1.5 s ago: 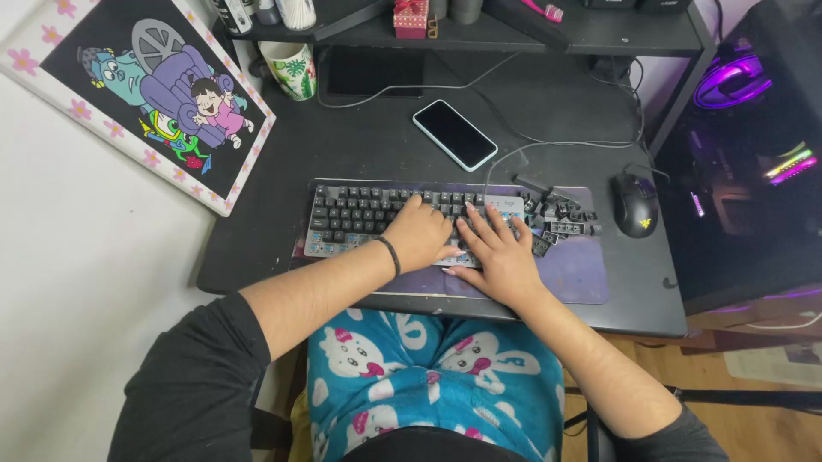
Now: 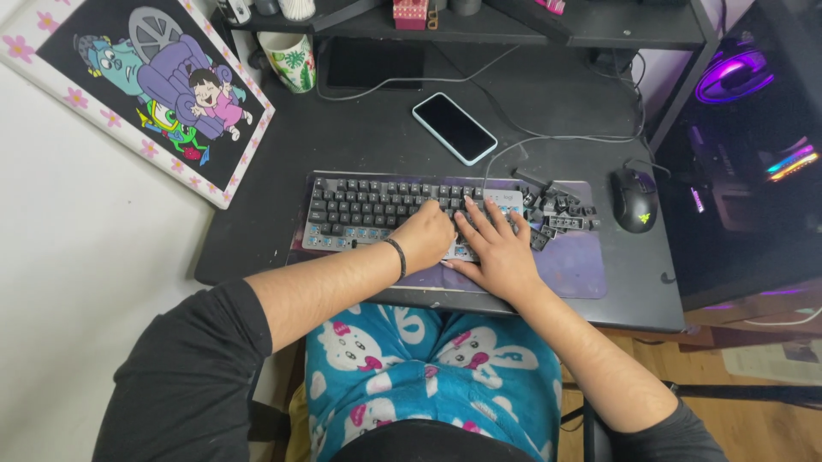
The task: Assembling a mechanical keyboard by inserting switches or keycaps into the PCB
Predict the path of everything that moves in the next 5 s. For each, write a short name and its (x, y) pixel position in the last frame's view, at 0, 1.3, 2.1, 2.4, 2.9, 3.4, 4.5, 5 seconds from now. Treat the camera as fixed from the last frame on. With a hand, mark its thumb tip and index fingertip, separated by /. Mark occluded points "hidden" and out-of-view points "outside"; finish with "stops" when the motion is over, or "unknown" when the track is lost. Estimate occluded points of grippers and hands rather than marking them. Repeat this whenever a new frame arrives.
left hand: (454, 230)/(445, 232) (442, 269)/(436, 254) (441, 243)/(420, 236) (442, 244)/(425, 234) (446, 242)/(423, 229) (448, 245)/(428, 233) (445, 243)/(427, 228) (450, 242)/(432, 235)
right hand: (445, 263)/(455, 214) (430, 271)/(432, 250) (539, 207)/(538, 198) (539, 207)/(539, 198) (537, 205)/(536, 197) (460, 241)/(456, 229) (452, 249)/(450, 235) (452, 249)/(447, 235)

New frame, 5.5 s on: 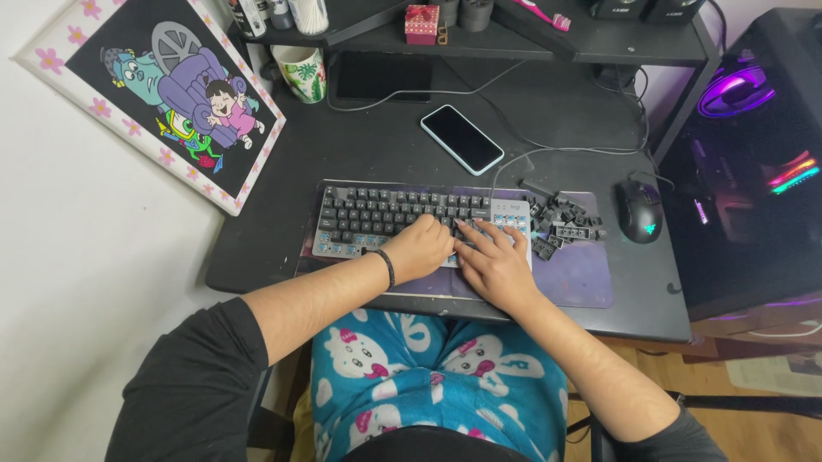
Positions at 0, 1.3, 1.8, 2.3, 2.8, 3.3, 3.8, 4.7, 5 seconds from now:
left hand: (457, 247)/(439, 246) (452, 248)/(436, 242) (451, 239)/(435, 239) (427, 232)/(411, 236) (440, 276)/(430, 273) (444, 287)/(435, 281) (408, 252)/(403, 247) (398, 247)/(395, 248) (391, 242)/(388, 243)
right hand: (461, 256)/(451, 241) (461, 255)/(451, 241) (461, 255)/(450, 240) (457, 254)/(451, 241) (438, 275)/(444, 249) (439, 282)/(440, 272) (461, 256)/(470, 244) (563, 210)/(568, 211) (562, 210)/(565, 210)

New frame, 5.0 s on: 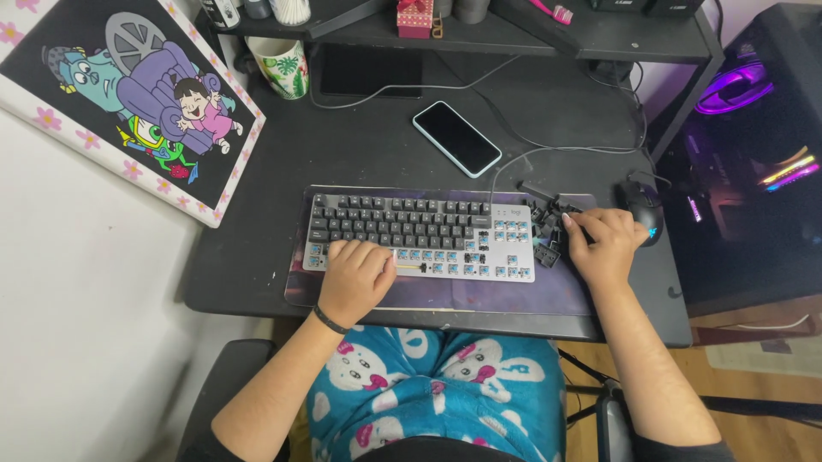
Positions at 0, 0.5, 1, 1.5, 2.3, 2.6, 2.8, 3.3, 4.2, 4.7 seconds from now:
left hand: (392, 257)/(390, 258) (372, 247)/(369, 249) (329, 242)/(312, 227) (318, 241)/(302, 237) (310, 230)/(303, 241) (342, 252)/(310, 258) (352, 261)/(315, 252) (358, 256)/(336, 219) (358, 253)/(352, 223) (356, 253)/(351, 236)
right hand: (568, 216)/(571, 217) (569, 213)/(574, 214) (552, 214)/(554, 222) (397, 270)/(399, 258) (373, 238)/(370, 229) (371, 238)/(370, 235) (369, 241)/(370, 241) (370, 244)/(373, 243) stops

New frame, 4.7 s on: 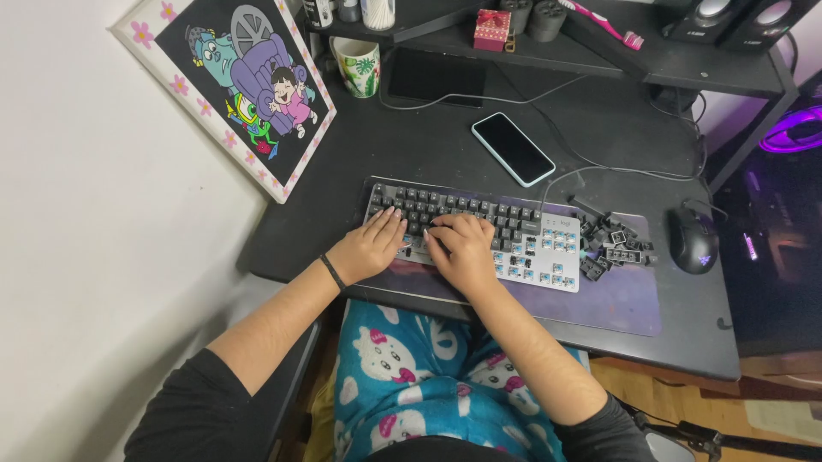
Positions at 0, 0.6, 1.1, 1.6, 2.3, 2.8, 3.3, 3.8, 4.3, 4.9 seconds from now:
black keycap: hidden hidden hidden (426, 235) (426, 239) (424, 237) (421, 238) (420, 240) (510, 242) (611, 244)
left hand: (408, 242)/(407, 225) (405, 239)/(421, 223) (398, 231)/(414, 218) (421, 231)/(422, 215) (421, 235)/(422, 224) (419, 231)/(420, 230) (416, 231)/(418, 238) (418, 233)/(420, 246) (420, 236)/(420, 244) (394, 235)/(396, 216)
right hand: (428, 234)/(430, 234) (429, 235)/(431, 235) (428, 234)/(430, 236) (417, 247)/(424, 221) (420, 243)/(425, 230) (420, 241)/(424, 233) (419, 242)/(424, 232) (419, 242)/(422, 234) (442, 240)/(443, 234) (600, 247)/(613, 237)

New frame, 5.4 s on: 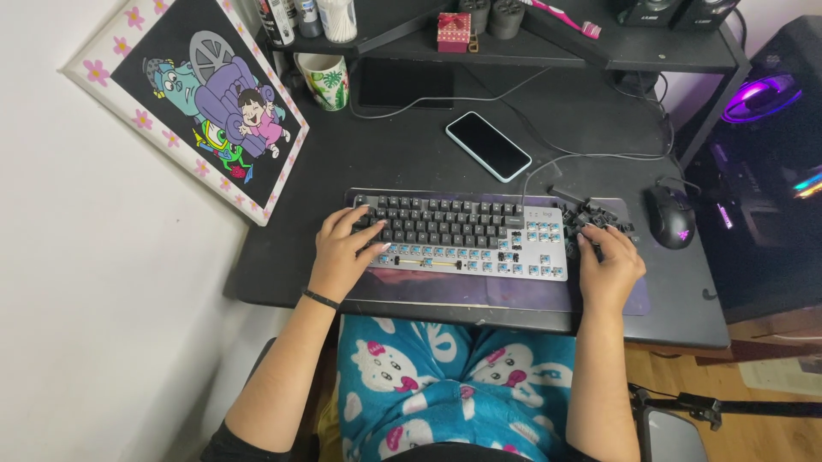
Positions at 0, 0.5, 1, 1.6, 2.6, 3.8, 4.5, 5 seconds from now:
left hand: (384, 245)/(383, 225) (380, 243)/(376, 229) (375, 249)/(362, 238) (380, 250)/(364, 216) (383, 251)/(377, 229) stops
right hand: (582, 236)/(586, 230) (580, 237)/(583, 230) (581, 235)/(586, 229) (582, 234)/(586, 230) (538, 231)/(540, 227) (383, 275)/(388, 222) (385, 275)/(383, 230) (384, 275)/(384, 232)

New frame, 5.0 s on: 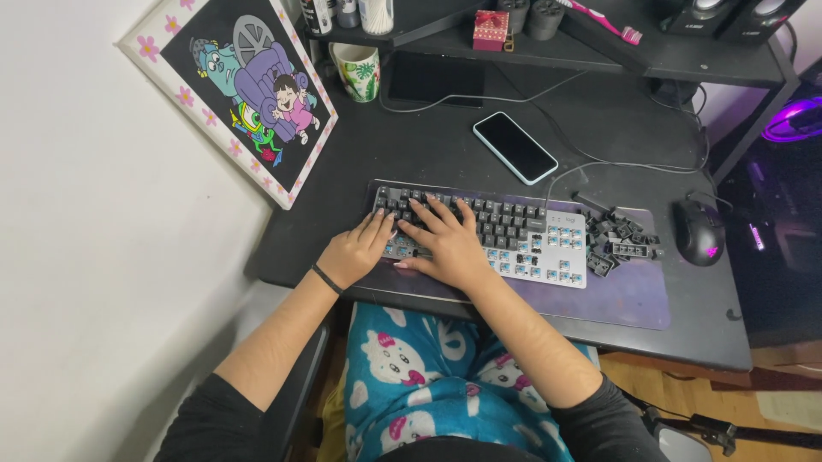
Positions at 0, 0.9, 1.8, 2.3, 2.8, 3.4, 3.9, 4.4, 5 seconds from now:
black keycap: hidden hidden hidden hidden (397, 242) (520, 242) (621, 242) (619, 248) hidden
left hand: (388, 235)/(393, 217) (386, 233)/(386, 222) (386, 232)/(370, 227) (392, 231)/(377, 230) (409, 241)/(404, 237) (395, 232)/(387, 205) (390, 232)/(390, 207) stops
right hand: (399, 266)/(401, 224) (398, 264)/(401, 223) (398, 264)/(401, 222) (401, 258)/(405, 219) (406, 246)/(408, 230) (450, 221)/(456, 217) (615, 239)/(623, 232) (610, 248)/(621, 241) (615, 242)/(627, 239)

